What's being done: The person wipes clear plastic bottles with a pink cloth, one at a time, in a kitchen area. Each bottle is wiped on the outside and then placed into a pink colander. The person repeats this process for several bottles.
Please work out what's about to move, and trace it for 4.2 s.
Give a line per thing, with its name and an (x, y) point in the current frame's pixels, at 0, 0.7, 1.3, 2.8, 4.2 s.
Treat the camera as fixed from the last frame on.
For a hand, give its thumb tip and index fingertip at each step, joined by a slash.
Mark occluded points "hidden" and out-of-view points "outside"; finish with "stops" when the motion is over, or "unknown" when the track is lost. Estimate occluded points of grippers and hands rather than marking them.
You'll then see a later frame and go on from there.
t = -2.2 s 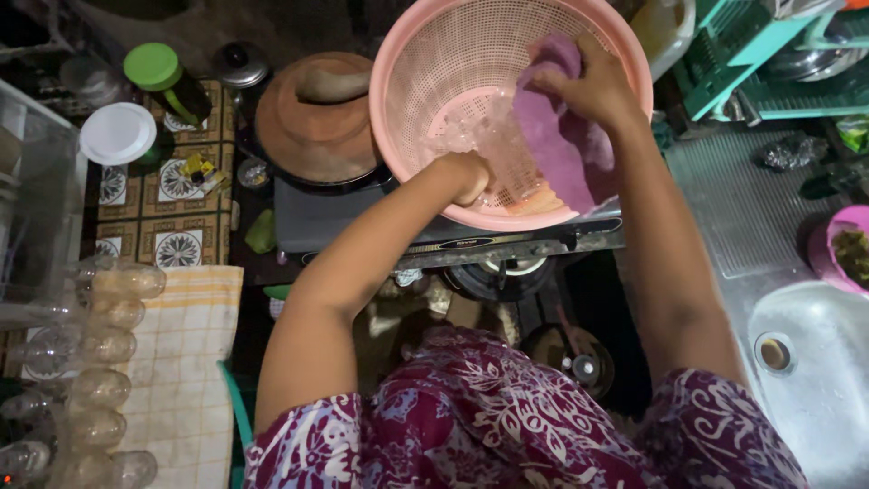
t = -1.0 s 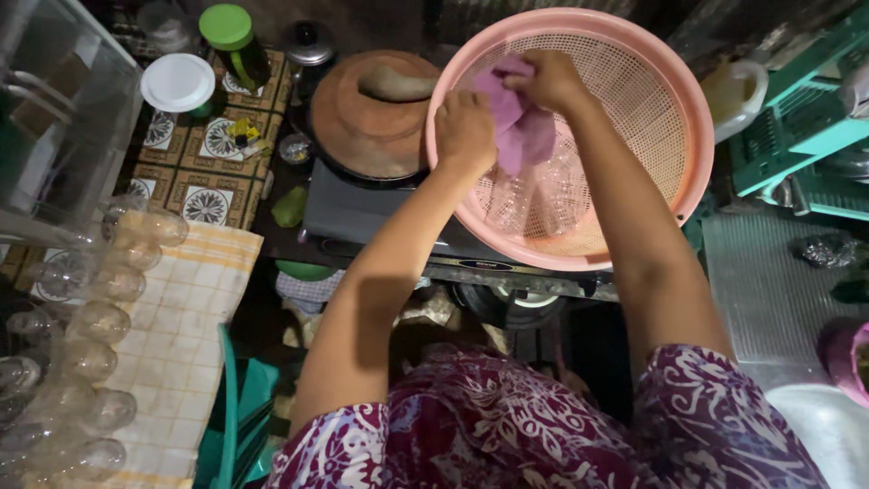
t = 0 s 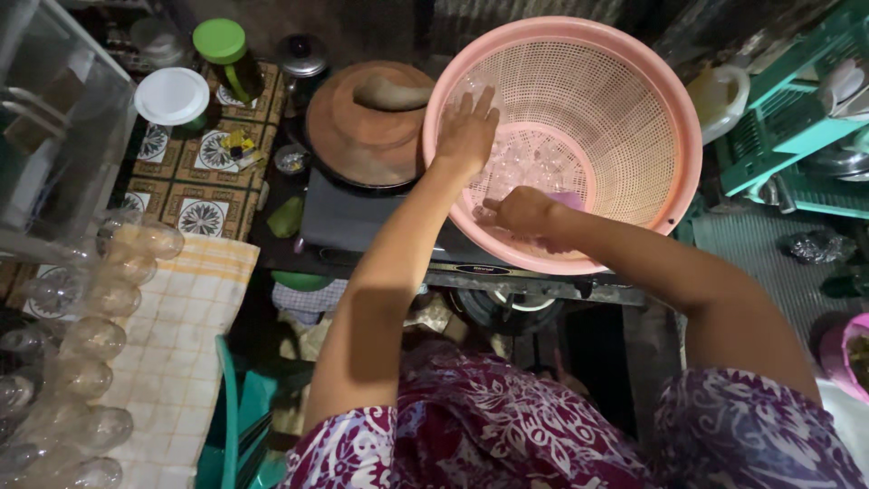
pink and purple cloth: (563, 208) (549, 219) (509, 228) (563, 125) (529, 133)
clear plastic bottle: (505, 183) (486, 190) (479, 172) (558, 87) (496, 112)
left hand: (487, 129)/(492, 112) (480, 139)/(487, 111) (505, 124)/(491, 103) (512, 202)/(508, 166) (513, 204)/(509, 188)
right hand: (519, 225)/(475, 219) (507, 221)/(467, 199) (481, 204)/(489, 138) (570, 85)/(543, 104) (553, 93)/(520, 113)

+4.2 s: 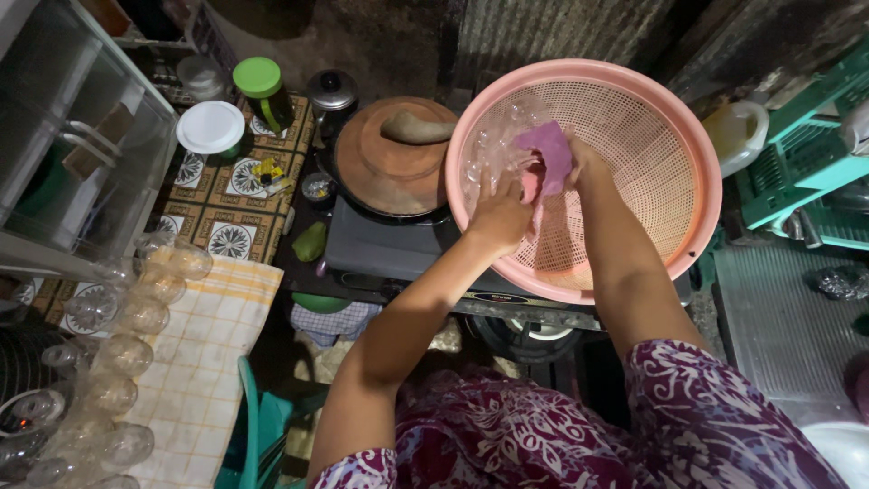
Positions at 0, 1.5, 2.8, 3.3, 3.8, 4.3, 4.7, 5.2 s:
pink and purple cloth: (546, 160) (564, 159) (477, 156) (330, 233) (276, 306) (167, 387) (180, 369) (212, 331)
clear plastic bottle: (114, 444) (114, 444) (114, 444) (114, 444) (114, 444) (46, 470) (116, 425) (220, 283)
left hand: (528, 229)/(525, 214) (522, 237)/(519, 235) (449, 186)/(433, 180) (363, 232)/(357, 216) (161, 394)/(138, 384) (50, 473)/(53, 469) (52, 441)/(40, 431) (127, 311)/(141, 296)
right hand: (570, 123)/(538, 141) (588, 119)/(559, 144) (504, 148)/(516, 136) (391, 227)/(357, 213) (280, 266)/(246, 276) (139, 424)/(114, 394) (144, 342)/(120, 364) (162, 361)/(164, 285)

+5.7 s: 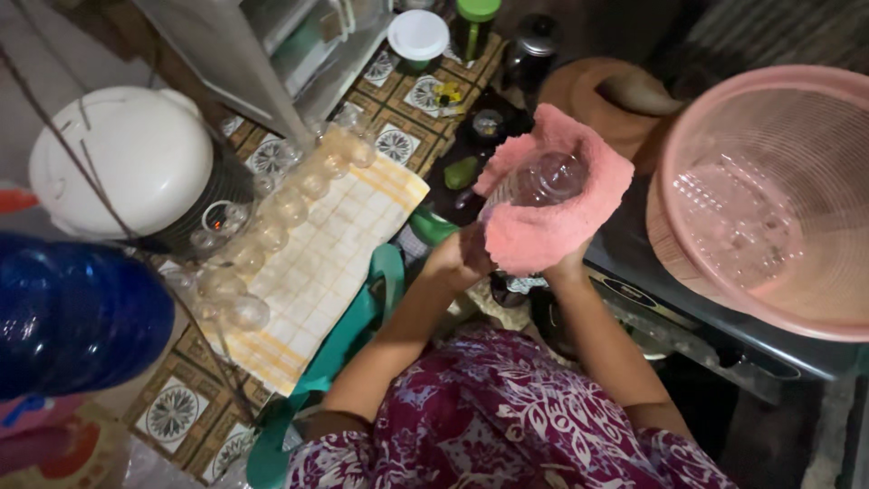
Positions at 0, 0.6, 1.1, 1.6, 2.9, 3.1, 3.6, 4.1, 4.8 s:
pink and purple cloth: (557, 201) (584, 211) (606, 177) (520, 109) (550, 182) (545, 191) (553, 227) (543, 224) (560, 195)
clear plastic bottle: (536, 187) (588, 162) (594, 101) (510, 71) (538, 173) (527, 170) (518, 174) (509, 186) (514, 195)
left hand: (482, 223)/(499, 216) (518, 219)/(536, 212) (574, 143)/(559, 89) (466, 110)/(503, 101) (488, 199)/(506, 180) (491, 199)/(509, 181) (488, 196)/(506, 175) (493, 207)/(509, 192) (520, 229)/(487, 167)
right hand: (507, 176)/(567, 127) (542, 177)/(605, 142) (606, 142)/(612, 103) (527, 85)/(529, 53) (536, 172)/(570, 139) (501, 179)/(542, 115) (496, 228)/(524, 123) (496, 155)/(500, 122) (517, 160)/(533, 123)

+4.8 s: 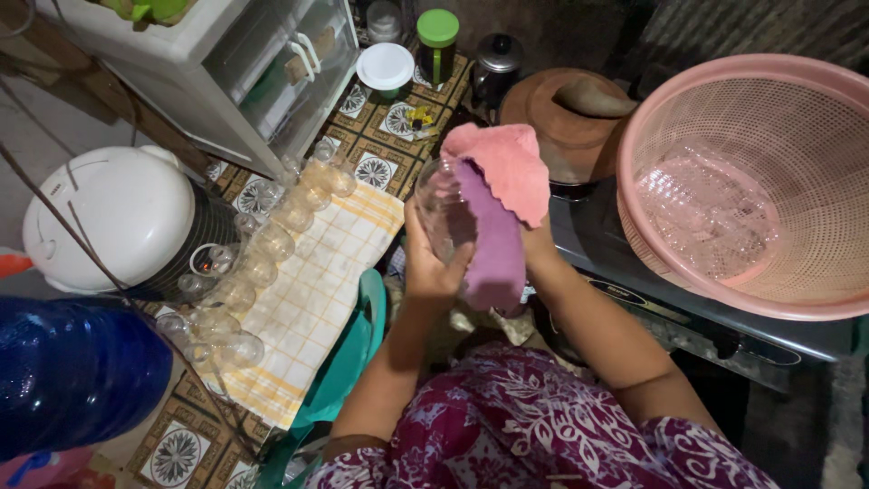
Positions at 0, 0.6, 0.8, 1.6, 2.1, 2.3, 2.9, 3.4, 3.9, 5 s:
pink and purple cloth: (500, 201) (471, 226) (476, 225) (482, 207) (461, 235) (464, 235) (483, 221) (485, 233) (500, 210) (499, 259)
clear plastic bottle: (448, 206) (446, 181) (441, 192) (434, 175) (391, 145) (396, 137) (405, 132) (412, 140) (460, 160) (440, 181)
left hand: (473, 237)/(438, 182) (430, 220)/(447, 198) (427, 226)/(453, 204) (434, 202)/(418, 160) (376, 150)/(363, 114) (373, 141)/(376, 103) (378, 139)/(358, 101) (421, 151)/(374, 93) (460, 192)/(457, 145) (413, 163)/(439, 167)
right hand: (455, 173)/(465, 137) (427, 201)/(436, 161) (433, 180)/(437, 141) (440, 182)/(450, 145) (413, 230)/(422, 189) (419, 230)/(427, 190) (435, 204)/(445, 168) (448, 219)/(459, 184) (459, 198)/(469, 160) (468, 276)/(482, 236)

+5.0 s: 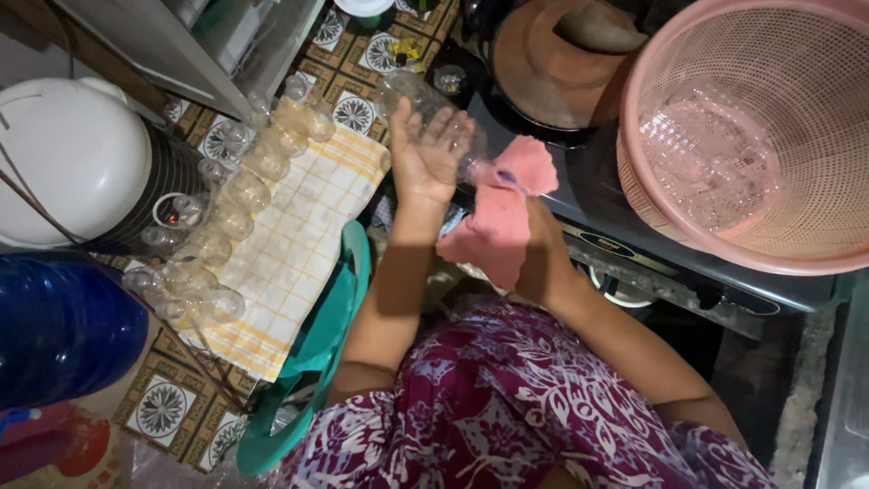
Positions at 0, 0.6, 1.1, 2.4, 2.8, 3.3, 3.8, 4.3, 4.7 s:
pink and purple cloth: (500, 215) (527, 223) (462, 125) (451, 188) (507, 203) (517, 216) (518, 190) (525, 190) (493, 189)
clear plastic bottle: (432, 125) (444, 123) (423, 99) hidden (440, 188) (458, 187) (473, 154) (457, 177) (450, 126)
left hand: (401, 103)/(429, 109) (415, 105)/(440, 97) (405, 113)/(460, 87) (433, 182)/(468, 128) (441, 245)/(380, 145) (391, 207)/(434, 118) (421, 204)/(418, 148) (463, 213)/(439, 139) (402, 100)/(457, 108)
right hand: (465, 234)/(482, 189) (512, 218)/(547, 164) (442, 185)/(468, 88) (425, 313)/(486, 197) (488, 159)/(461, 86) (405, 240)/(456, 104) (457, 174)/(482, 115) (467, 193)/(470, 127) (466, 211)/(471, 158)

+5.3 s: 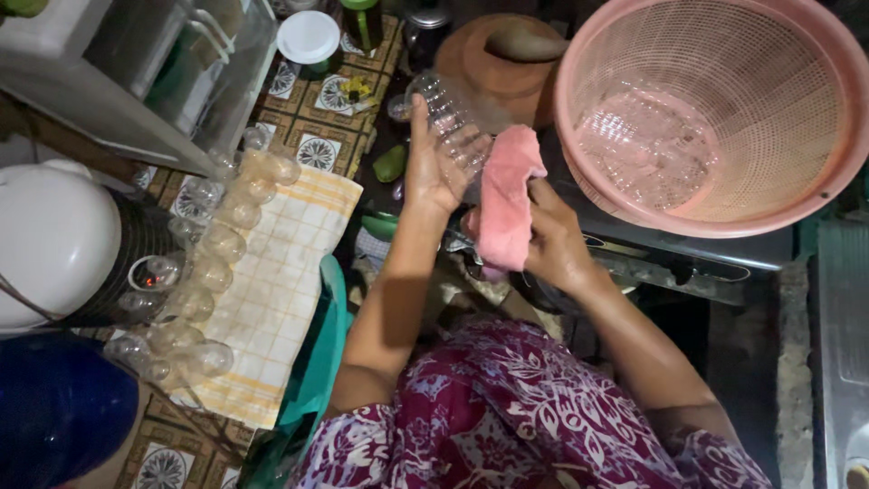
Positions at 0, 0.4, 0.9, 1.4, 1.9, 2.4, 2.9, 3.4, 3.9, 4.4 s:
pink and purple cloth: (506, 197) (537, 211) (619, 167) (497, 156) (426, 170) (488, 120) (661, 120) (657, 137) (681, 134) (681, 134)
clear plastic bottle: (451, 129) (483, 141) (496, 124) (417, 162) (420, 168) (465, 144) (647, 138) (653, 163) hidden hidden
left hand: (412, 104)/(457, 117) (448, 107)/(479, 120) (456, 93)/(478, 111) (384, 145)/(410, 141) (408, 157)/(426, 148) (433, 164)/(452, 170) (506, 201)/(495, 179) (489, 253)/(474, 216) (526, 141)/(496, 68) (511, 107)/(476, 23)
right hand: (489, 239)/(494, 198) (519, 215)/(536, 188) (595, 172)/(601, 158) (489, 166)/(492, 125) (426, 193)/(422, 135) (495, 124)/(482, 90) (640, 115)/(655, 89) (617, 145)/(623, 106) (533, 144)/(594, 53) (512, 114)/(585, 16)

